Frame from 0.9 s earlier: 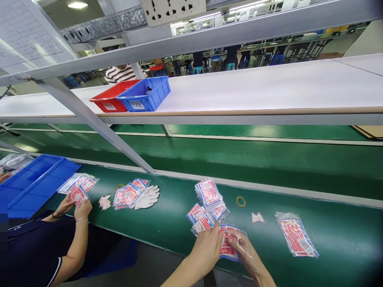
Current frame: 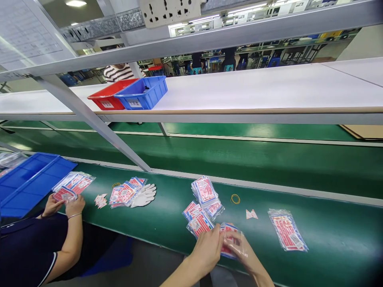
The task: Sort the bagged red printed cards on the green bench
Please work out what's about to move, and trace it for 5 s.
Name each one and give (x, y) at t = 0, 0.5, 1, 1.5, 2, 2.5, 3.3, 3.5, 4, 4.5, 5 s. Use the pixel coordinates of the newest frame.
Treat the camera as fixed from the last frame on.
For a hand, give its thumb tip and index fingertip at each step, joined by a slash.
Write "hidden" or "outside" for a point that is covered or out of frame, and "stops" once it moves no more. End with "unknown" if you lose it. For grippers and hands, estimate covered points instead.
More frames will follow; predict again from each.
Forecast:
bagged red printed card with blue border: (228, 241) (227, 239) (225, 237) (231, 244) (228, 240) (177, 210) (197, 214) (207, 214) (204, 218) (198, 220) (190, 228)
left hand: (222, 234)/(221, 230) (217, 229)/(215, 224) (214, 223)/(215, 222) (228, 226)/(226, 228) (227, 224)/(222, 220) (171, 208)/(170, 211) (188, 210)/(189, 210) (193, 212)/(195, 211) (196, 222)/(192, 205) (192, 223)/(194, 224) (189, 232)/(190, 223)
right hand: (226, 241)/(223, 242) (230, 238)/(228, 240) (228, 235)/(225, 245) (228, 248)/(229, 255) (233, 241)/(228, 252) (221, 209)/(215, 212) (250, 212)/(255, 211) (232, 212)/(227, 212) (214, 219)/(214, 221) (204, 222)/(205, 220) (198, 225)/(201, 228)

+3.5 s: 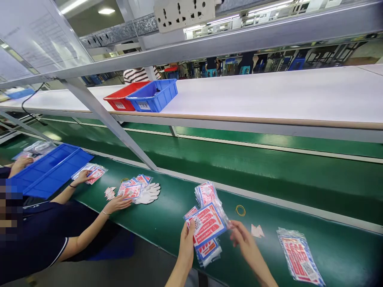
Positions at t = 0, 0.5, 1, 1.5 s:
bagged red printed card with blue border: (207, 224) (203, 229) (195, 231) (186, 238)
left hand: (193, 219)/(195, 218) (194, 232)/(192, 213) (189, 233)/(192, 235) (184, 243)/(187, 233)
right hand: (234, 227)/(229, 224) (213, 232)/(213, 234) (202, 234)/(203, 232) (195, 237)/(198, 241)

